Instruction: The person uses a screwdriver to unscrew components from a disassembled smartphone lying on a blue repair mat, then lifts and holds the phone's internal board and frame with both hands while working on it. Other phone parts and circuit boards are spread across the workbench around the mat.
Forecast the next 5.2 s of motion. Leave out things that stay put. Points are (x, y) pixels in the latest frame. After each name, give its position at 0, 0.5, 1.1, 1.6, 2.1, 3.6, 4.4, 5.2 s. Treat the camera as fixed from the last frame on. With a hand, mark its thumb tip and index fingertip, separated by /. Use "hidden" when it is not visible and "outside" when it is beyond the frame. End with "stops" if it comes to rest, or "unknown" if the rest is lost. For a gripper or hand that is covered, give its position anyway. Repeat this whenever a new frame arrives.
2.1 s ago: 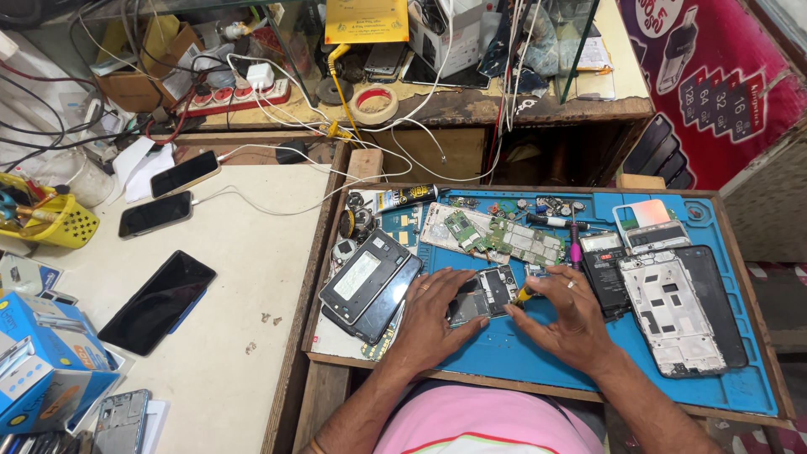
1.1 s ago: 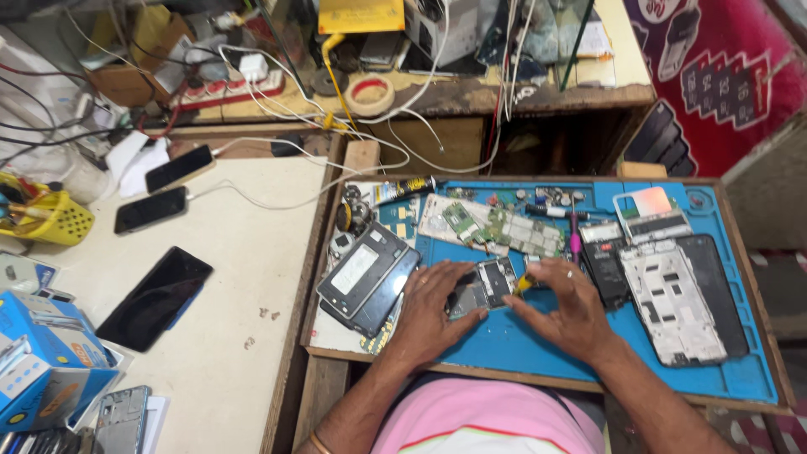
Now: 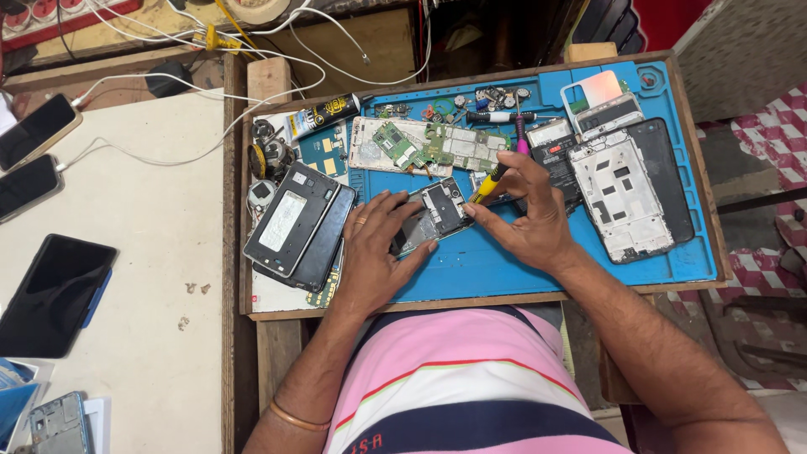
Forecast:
yellow-handled screwdriver: (488, 185) (477, 194) (485, 188) (507, 173) (516, 169) (522, 165) (525, 163) (530, 159)
small black motherboard cover plate: (445, 207) (445, 207) (445, 207) (445, 207) (445, 207) (456, 221) (456, 219) (485, 254)
left hand: (433, 248)/(418, 204) (447, 244)/(426, 194) (452, 239)/(419, 187) (449, 232)/(420, 190) (450, 240)/(420, 175) (433, 237)/(441, 211) (431, 229)/(442, 215) (456, 266)/(462, 257)
right hand: (471, 210)/(503, 155) (463, 221)/(485, 165) (470, 210)/(500, 156) (485, 194)/(532, 138) (492, 189)/(546, 135) (495, 184)/(553, 131) (499, 180)/(558, 129) (499, 178)/(564, 125)

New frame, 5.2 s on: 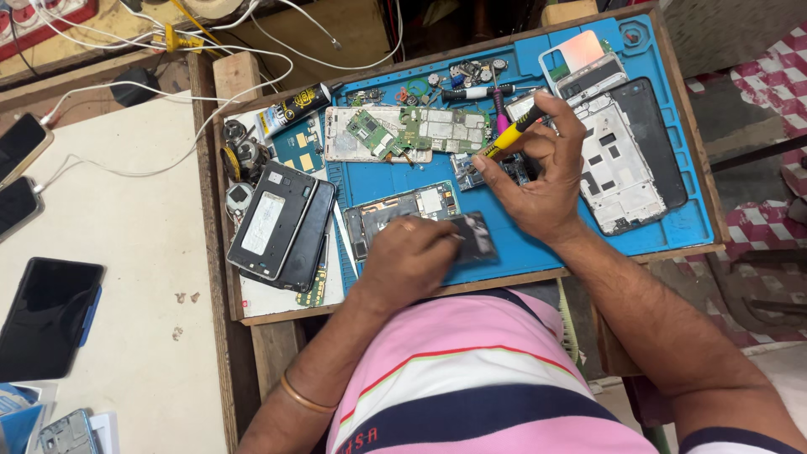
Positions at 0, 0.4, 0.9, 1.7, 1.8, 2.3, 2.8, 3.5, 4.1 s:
yellow-handled screwdriver: (508, 136) (510, 136) (516, 138) (528, 126) (526, 127) (451, 150) (423, 164) (424, 168) hidden
opened smartphone frame with circuit board: (401, 218) (401, 218) (411, 213) (388, 204) (385, 196) (385, 173) (380, 176) (384, 182) (410, 200)
small black motherboard cover plate: (472, 238) (491, 248) stops
left hand: (444, 253)/(449, 243) (459, 263)/(467, 228) (431, 251)/(408, 166) (410, 185)/(400, 172) (393, 169)/(394, 164) (356, 147)/(369, 133) (373, 158)/(372, 139) (388, 162)/(376, 141) (416, 182)/(408, 157)
right hand: (479, 159)/(539, 97) (482, 157)/(541, 97) (488, 160)/(556, 100) (500, 151)/(564, 89) (503, 148)/(527, 103) (437, 187)/(433, 177) (413, 200)/(416, 204) (416, 202)/(423, 211) (431, 173)/(431, 186)

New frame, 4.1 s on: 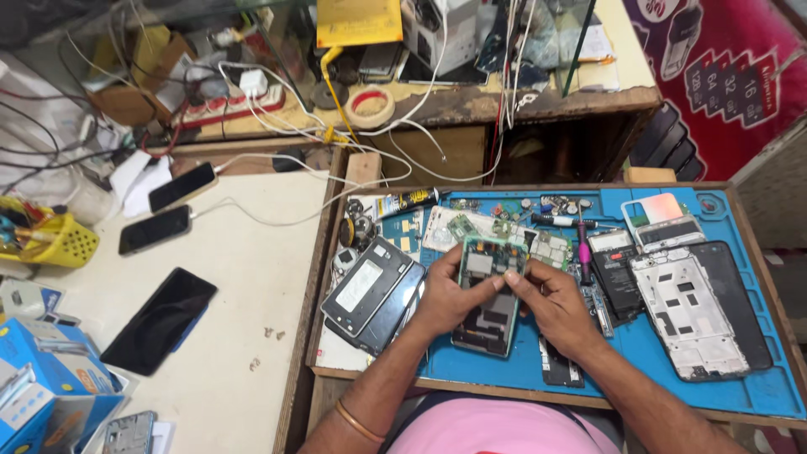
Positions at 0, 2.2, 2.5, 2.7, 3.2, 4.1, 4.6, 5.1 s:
opened smartphone frame with circuit board: (488, 296) (506, 297) (508, 295) (508, 296) (502, 300) (490, 304) (492, 296) (486, 295)
right hand: (511, 277)/(507, 289) (529, 272)/(511, 264) (528, 269)/(510, 262) (529, 273)/(513, 262) (520, 278)/(505, 270) (512, 283)/(501, 292) (516, 280)/(505, 289) (516, 281)/(508, 295)

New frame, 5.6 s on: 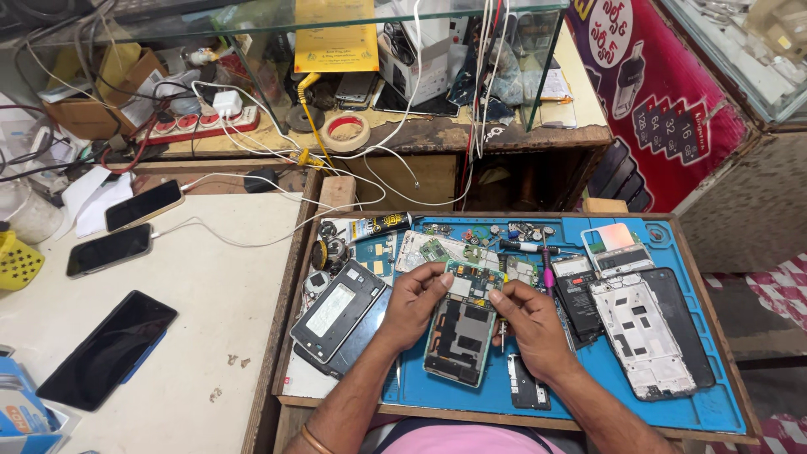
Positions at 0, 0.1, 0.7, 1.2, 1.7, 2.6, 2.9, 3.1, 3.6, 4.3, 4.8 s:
opened smartphone frame with circuit board: (464, 324) (465, 323) (454, 309) (439, 289) (459, 320) (464, 315) (463, 315) (462, 317) (463, 325) (466, 327) (468, 333)
left hand: (450, 279)/(461, 275) (456, 283)/(464, 278) (443, 275)/(454, 269) (425, 259)/(437, 257) (459, 289)/(464, 273) (453, 284)/(463, 284) (454, 284)/(463, 284) (454, 283)/(464, 285) (456, 287)/(457, 295) (452, 289)/(449, 298) (451, 282)/(455, 292)
right hand: (494, 296)/(488, 308) (495, 295)/(491, 307) (498, 294)/(486, 290) (500, 296)/(493, 273) (489, 302)/(480, 301) (494, 297)/(483, 299) (493, 297)/(482, 300) (491, 299)/(480, 299) (492, 298)/(487, 309) (492, 298)/(493, 316) (488, 302)/(492, 320)

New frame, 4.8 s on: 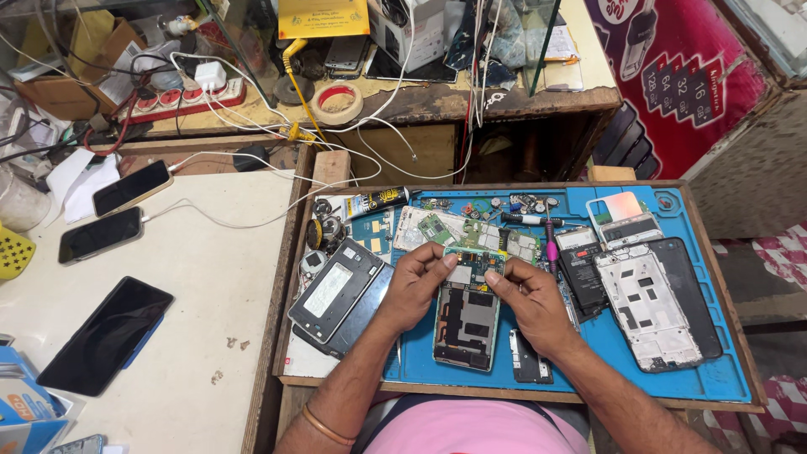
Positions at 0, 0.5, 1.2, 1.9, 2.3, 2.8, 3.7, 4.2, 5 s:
left hand: (451, 259)/(455, 269) (437, 249)/(442, 263) (443, 252)/(447, 265) (458, 266)/(462, 262) stops
right hand: (489, 278)/(494, 296) (478, 289)/(486, 309) (481, 289)/(472, 294) (491, 276)/(482, 289) (491, 276)/(478, 285) (490, 280)/(475, 281) (484, 286)/(473, 285) (482, 287)/(470, 285) (485, 285)/(476, 295)

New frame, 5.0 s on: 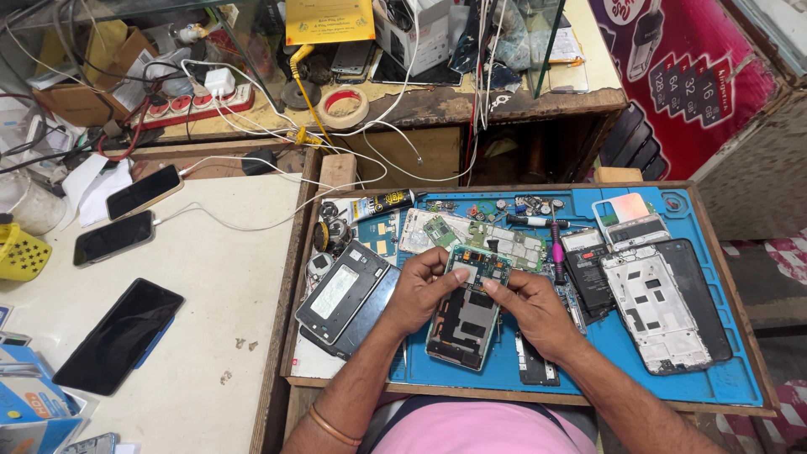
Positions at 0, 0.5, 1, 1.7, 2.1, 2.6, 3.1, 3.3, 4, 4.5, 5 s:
right hand: (492, 287)/(483, 297) (485, 296)/(474, 292) (485, 296)/(473, 291) (487, 298)/(477, 294) (487, 299)/(476, 295) (485, 305)/(477, 297) (484, 305)/(476, 295) (487, 295)/(479, 291) (495, 281)/(487, 292) (486, 291)/(490, 294) (489, 294)/(484, 286)

